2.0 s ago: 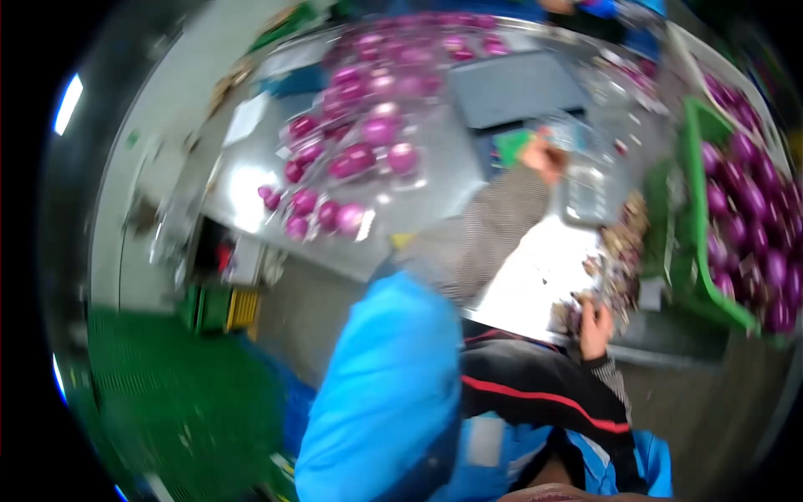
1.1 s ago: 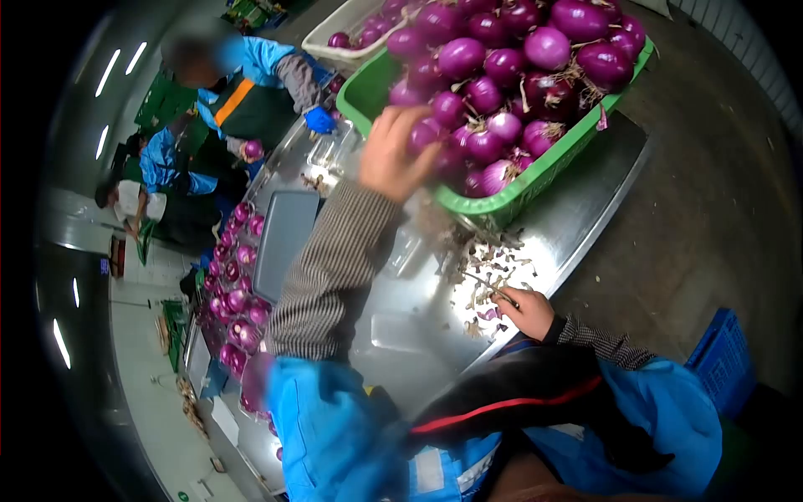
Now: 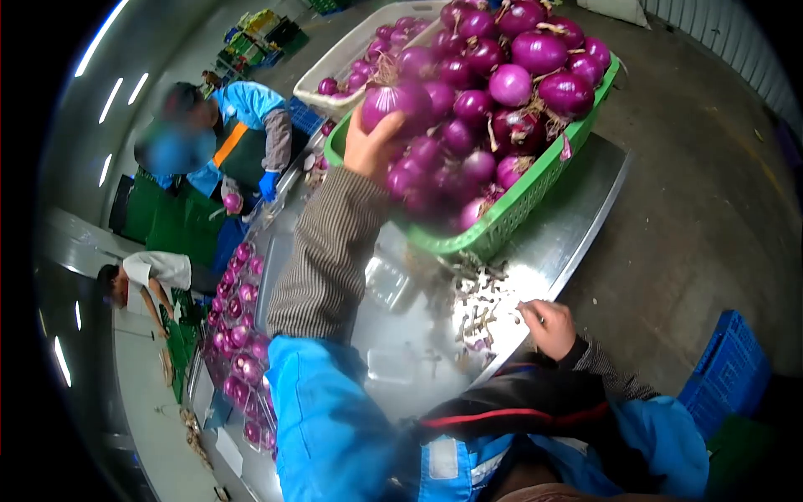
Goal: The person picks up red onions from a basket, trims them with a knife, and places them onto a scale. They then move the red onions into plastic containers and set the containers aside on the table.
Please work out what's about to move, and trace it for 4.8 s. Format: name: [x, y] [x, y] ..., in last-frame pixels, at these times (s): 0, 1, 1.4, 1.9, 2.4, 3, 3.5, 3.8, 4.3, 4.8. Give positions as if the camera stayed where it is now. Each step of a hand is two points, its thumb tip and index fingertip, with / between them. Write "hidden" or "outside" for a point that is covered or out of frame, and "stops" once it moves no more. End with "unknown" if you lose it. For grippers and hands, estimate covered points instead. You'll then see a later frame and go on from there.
curved knife: [529, 311] [461, 304] [454, 321] [424, 358] [436, 328] [449, 328] [427, 361] [437, 368] [459, 346] [501, 316]
dark red onion: [397, 110] [412, 356] [424, 338] [422, 360] [426, 348] [396, 352] [368, 378] stops
left hand: [401, 117]/[382, 95] [395, 378]/[402, 331] [429, 367]/[400, 313] [419, 372]/[411, 334] [424, 369]/[408, 328] [409, 376]/[367, 342] [371, 388]/[342, 377] [240, 425]/[227, 429] [349, 218]/[338, 197] [434, 123]/[440, 83]
right hand: [525, 311]/[524, 308] [473, 329]/[463, 305] [451, 334]/[449, 340] [453, 345]/[442, 337] [443, 345]/[441, 329] [453, 350]/[451, 337] [435, 373]/[432, 367] [440, 377]/[437, 370] [459, 356]/[458, 346] [502, 323]/[501, 315]

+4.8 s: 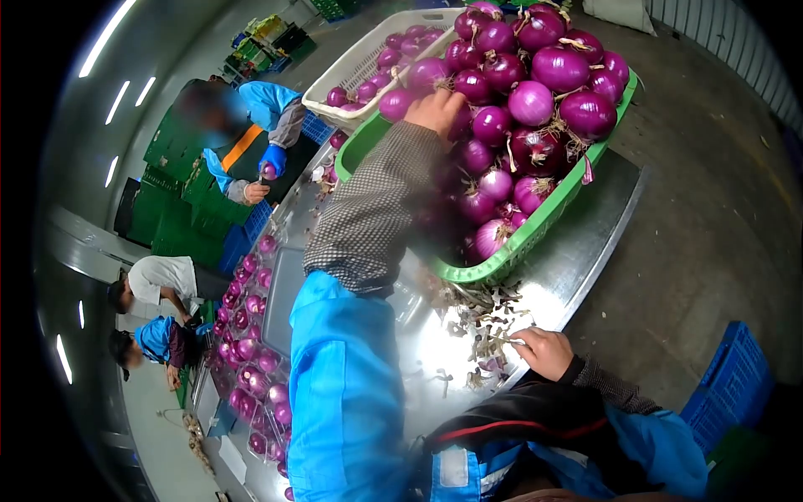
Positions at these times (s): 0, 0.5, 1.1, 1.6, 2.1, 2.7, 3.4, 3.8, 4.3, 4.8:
curved knife: [514, 341] [461, 327] [436, 371] [471, 389] [440, 369] [512, 378] [466, 365] [469, 371] [511, 323] [461, 357]
bright purple onion: [449, 119] [405, 312] [399, 386] [426, 379] [408, 391] [444, 398] [441, 386] [442, 383] [444, 397] [439, 369]
left hand: [451, 138]/[458, 96] [413, 328]/[396, 277] [419, 405]/[390, 366] [432, 390]/[410, 356] [429, 410]/[388, 367] [461, 416]/[429, 374] [448, 399]/[434, 361] [444, 394]/[436, 356] [439, 413]/[436, 356] [462, 385]/[417, 345]
right hand: [516, 348]/[515, 339] [489, 338]/[475, 317] [466, 366]/[439, 354] [449, 361]/[448, 362] [459, 376]/[440, 364] [497, 344]/[482, 350] [458, 379]/[453, 359] [489, 369]/[484, 362] [520, 333]/[516, 321] [484, 359]/[477, 345]

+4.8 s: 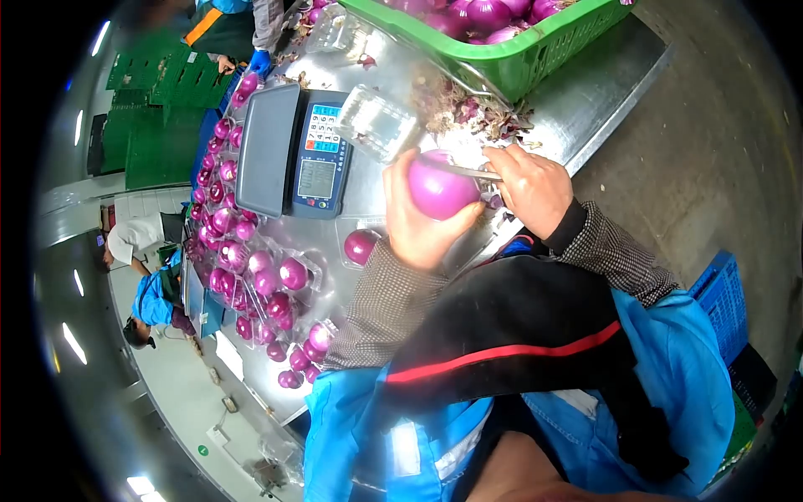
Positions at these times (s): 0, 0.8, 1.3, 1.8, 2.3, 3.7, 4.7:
curved knife: [470, 172] [519, 137] [508, 149] [506, 143] [437, 205] [392, 232] [384, 241]
dark red onion: [361, 247] [361, 247] [361, 247] [361, 247] [361, 247] [352, 233] hidden
bright purple onion: [443, 184] [451, 193] [458, 205] [446, 207] [429, 244] [375, 257] [378, 282]
clear plastic tray: [363, 248] [363, 248] [363, 248] [363, 248] [363, 248] [360, 239] [369, 269]
left hand: [472, 208]/[414, 151] [464, 209]/[435, 160] [468, 219]/[447, 170] [470, 223]/[435, 173] [389, 239]/[385, 229] [369, 252]/[343, 218] [376, 268]/[364, 255]
right hand: [500, 177]/[492, 156] [500, 179]/[506, 157] [499, 164]/[498, 145] [503, 166]/[515, 163] [437, 241]/[433, 219] [378, 252]/[392, 229] [388, 263]/[402, 241]

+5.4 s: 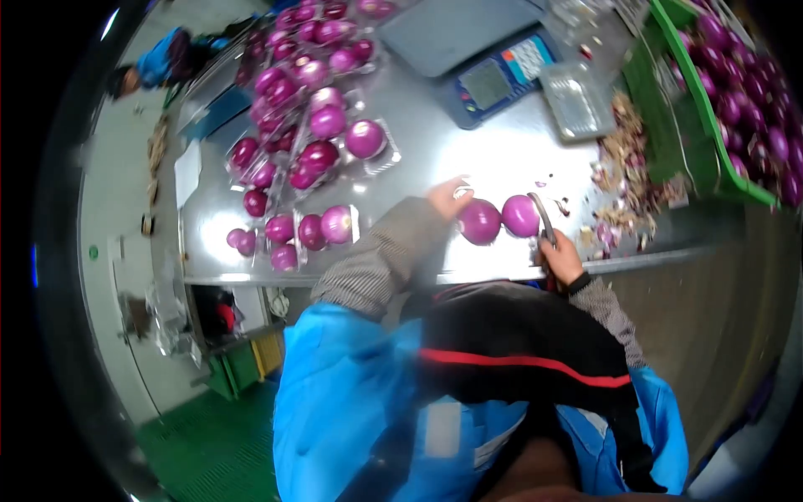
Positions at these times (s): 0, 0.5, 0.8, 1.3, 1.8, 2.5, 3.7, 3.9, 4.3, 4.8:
curved knife: [546, 222] [545, 170] [480, 183] [470, 183] [458, 177] [508, 185] [624, 215] [622, 212] [627, 219] [658, 229]
dark red onion: [478, 221] [457, 209] [283, 181] [223, 205] [235, 221] [254, 244] stops
bright purple onion: [521, 215] [483, 169] [265, 146] [209, 202] [228, 242] [240, 241] stops
clear plastic tray: [498, 222] [469, 193] [275, 167] [216, 205] [229, 241] [247, 245] stops
clear plastic tray: hidden hidden hidden hidden hidden hidden [539, 186] [542, 122] [570, 188] [570, 188]
left hand: [471, 195]/[466, 179] [415, 190]/[426, 189] [256, 199]/[261, 197] [219, 224]/[222, 220] [229, 206]/[224, 218] [407, 56]/[413, 55] [553, 174]/[543, 175] [527, 109]/[537, 131] [586, 144]/[590, 111] [705, 129]/[708, 115]
right hand: [540, 240]/[541, 234] [526, 192]/[518, 188] [476, 211]/[471, 210] [470, 205]/[470, 210] [461, 196]/[462, 199] [508, 204]/[508, 208] [618, 232]/[613, 232] [618, 230]/[613, 228] [623, 236]/[617, 235] [654, 244]/[648, 245]

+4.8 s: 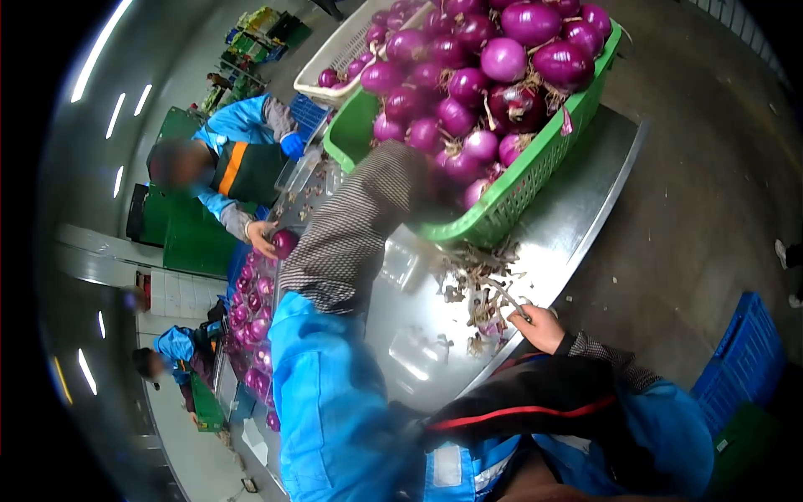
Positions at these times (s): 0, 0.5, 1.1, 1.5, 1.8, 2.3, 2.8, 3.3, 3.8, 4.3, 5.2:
curved knife: [509, 299] [520, 304] [427, 346] [442, 350] [455, 344] [429, 385] [458, 325] [431, 357] [450, 341] [459, 335] [507, 293]
small dark red onion: hidden [426, 162] [426, 347] [425, 361] [415, 336] [406, 320] [442, 333] [428, 357] [422, 344] [400, 367] [394, 364]
left hand: [438, 191]/[436, 166] [427, 175]/[421, 147] [406, 379]/[423, 329] [421, 394]/[417, 343] [423, 369]/[395, 321] [418, 347]/[390, 309] [440, 358]/[424, 316] [430, 369]/[423, 339] [428, 364]/[406, 331] [406, 370]/[397, 352] [409, 167]/[399, 128]
right hand: [512, 317]/[515, 318] [520, 312]/[522, 312] [470, 341]/[447, 327] [471, 347]/[450, 332] [457, 349]/[448, 322] [438, 373]/[442, 367] [444, 349]/[442, 321] [460, 350]/[449, 340] [450, 345]/[439, 324] [459, 344]/[459, 332] [507, 300]/[506, 290]

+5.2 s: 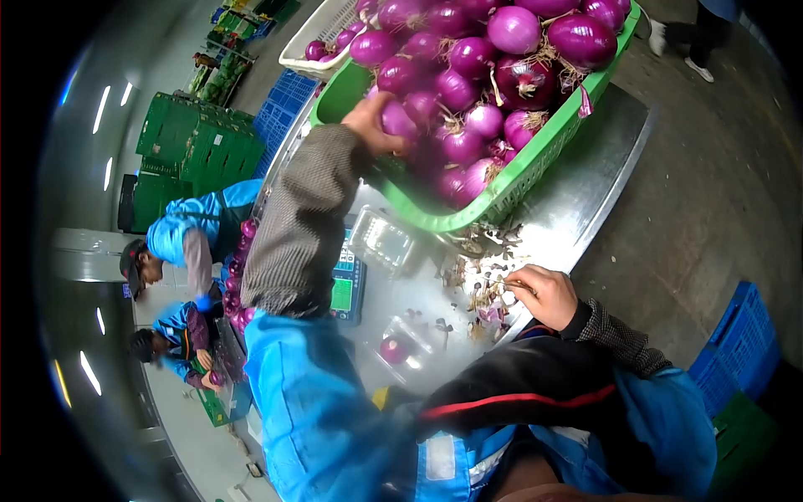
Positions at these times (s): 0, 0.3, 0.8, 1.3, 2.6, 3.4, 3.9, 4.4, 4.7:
curved knife: [513, 284] [463, 266] [432, 327] [436, 340] [437, 323] [441, 346] [412, 322] [403, 322] [400, 322]
small dark red onion: [394, 349] [394, 349] [394, 349] [394, 349] [394, 349] [394, 349] [382, 354] [411, 365] [420, 355]
purple onion: [401, 119] [380, 224] [400, 362] [403, 350] [422, 343] [415, 349] [415, 349] [378, 348] [391, 339]
clear plastic tray: [403, 350] [403, 350] [403, 350] [403, 350] [403, 350] [403, 350] [381, 360] [398, 358] [405, 350]
left hand: [407, 145]/[395, 103] [379, 244]/[373, 195] [399, 382]/[396, 328] [378, 350]/[402, 316] [438, 356]/[401, 320] [437, 358]/[401, 328] [396, 356]/[370, 343] [408, 386]/[391, 376] [406, 373]/[403, 368]
right hand: [513, 291]/[513, 281] [489, 285]/[482, 269] [456, 321]/[434, 313] [445, 348]/[427, 323] [473, 328]/[452, 308] [438, 357]/[440, 345] [414, 351]/[411, 333] [394, 355]/[377, 341] [411, 331]/[413, 315]

